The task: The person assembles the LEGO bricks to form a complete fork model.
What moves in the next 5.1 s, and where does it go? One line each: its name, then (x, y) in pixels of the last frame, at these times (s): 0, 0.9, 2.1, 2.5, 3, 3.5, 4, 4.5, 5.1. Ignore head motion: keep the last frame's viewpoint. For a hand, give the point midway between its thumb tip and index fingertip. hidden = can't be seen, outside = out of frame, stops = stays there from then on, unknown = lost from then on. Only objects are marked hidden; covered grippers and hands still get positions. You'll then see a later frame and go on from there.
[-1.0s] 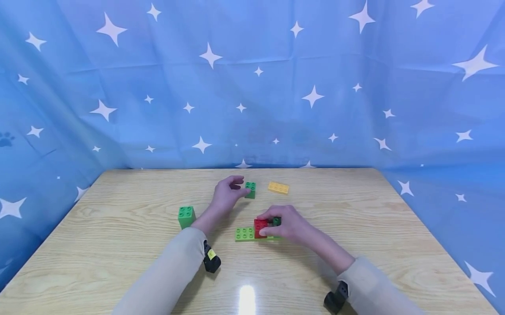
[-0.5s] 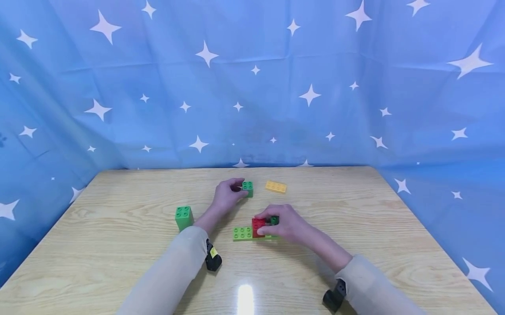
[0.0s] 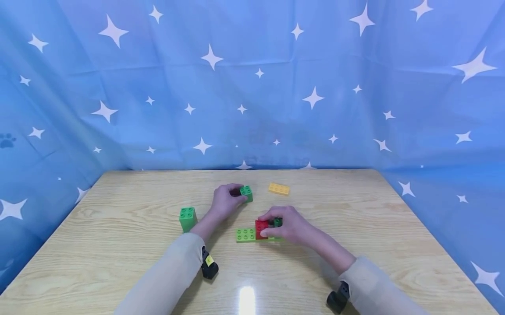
small green brick: (246, 193) (240, 214) (241, 229) stops
left hand: (252, 191) (245, 212) (246, 227) (247, 227) stops
right hand: (265, 228) (265, 228) (266, 228) (266, 227) (266, 228) (266, 227) (265, 228) (285, 194) (287, 188)

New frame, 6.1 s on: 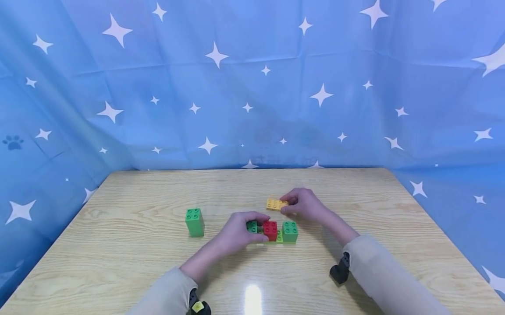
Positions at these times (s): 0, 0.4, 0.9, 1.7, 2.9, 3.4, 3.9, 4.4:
small green brick: (252, 229) (249, 229) (238, 220) (242, 218) (252, 216) stops
small green brick: (290, 231) (287, 234) (278, 218) (282, 216) (290, 214) stops
red brick: (270, 230) (267, 232) (257, 219) (261, 217) (270, 217) stops
long lime green plate: (271, 241) (269, 242) (261, 228) (264, 227) (271, 227) stops
flat yellow plate: (277, 205) (277, 210) (271, 219) (270, 229) stops
left hand: (276, 228) (274, 230) (263, 220) (267, 217) (275, 216) stops
right hand: (287, 206) (288, 211) (290, 219) (286, 227) (277, 214) stops

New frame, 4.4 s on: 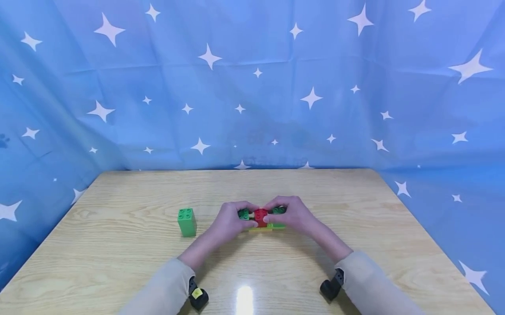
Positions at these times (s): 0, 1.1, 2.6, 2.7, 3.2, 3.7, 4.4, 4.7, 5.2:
small green brick: (244, 217) (242, 217) (245, 205) (246, 203) (244, 197) (235, 195) (228, 200) stops
small green brick: (279, 213) (277, 214) (279, 209) (280, 208) (279, 203) (273, 202) (266, 205) stops
red brick: (261, 218) (261, 217) (264, 209) (265, 206) (263, 202) (256, 201) (249, 204) stops
long lime green plate: (263, 227) (260, 227) (260, 218) (261, 217) (258, 213) (251, 211) (244, 215) stops
flat yellow plate: (260, 230) (260, 231) (260, 222) (260, 220) (258, 216) (250, 214) (242, 218) stops
tall green brick: (187, 222) (187, 222) (204, 223) (206, 223) (222, 224) (234, 224) (242, 226) stops
left hand: (265, 216) (186, 210) (208, 219) (210, 218) (227, 219) (239, 219) (247, 221) (247, 221) (231, 197)
right hand: (269, 215) (264, 216) (268, 211) (268, 210) (266, 206) (259, 203) (251, 207) stops

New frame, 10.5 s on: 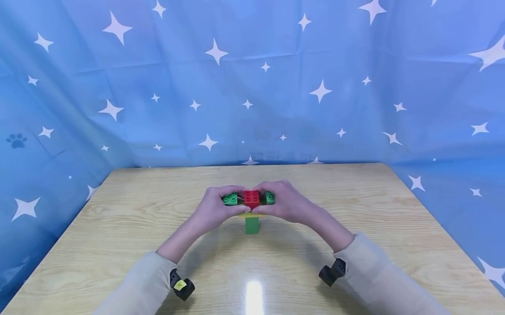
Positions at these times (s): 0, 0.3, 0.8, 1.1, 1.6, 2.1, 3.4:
small green brick: (230, 200) (231, 200) (229, 201) (230, 202) (230, 202) (230, 201) (234, 186)
small green brick: (270, 199) (269, 199) (270, 198) (272, 199) (272, 200) (272, 198) (275, 187)
red brick: (252, 199) (252, 199) (251, 199) (251, 201) (251, 201) (251, 200) (255, 187)
long lime green plate: (252, 213) (252, 212) (251, 212) (251, 212) (251, 213) (252, 213) (255, 198)
flat yellow plate: (252, 216) (252, 216) (252, 215) (251, 216) (251, 215) (252, 215) (255, 202)
left hand: (256, 201) (256, 201) (253, 201) (248, 204) (248, 205) (240, 201) (235, 191)
right hand: (257, 205) (258, 205) (259, 203) (264, 206) (263, 205) (271, 199) (282, 189)

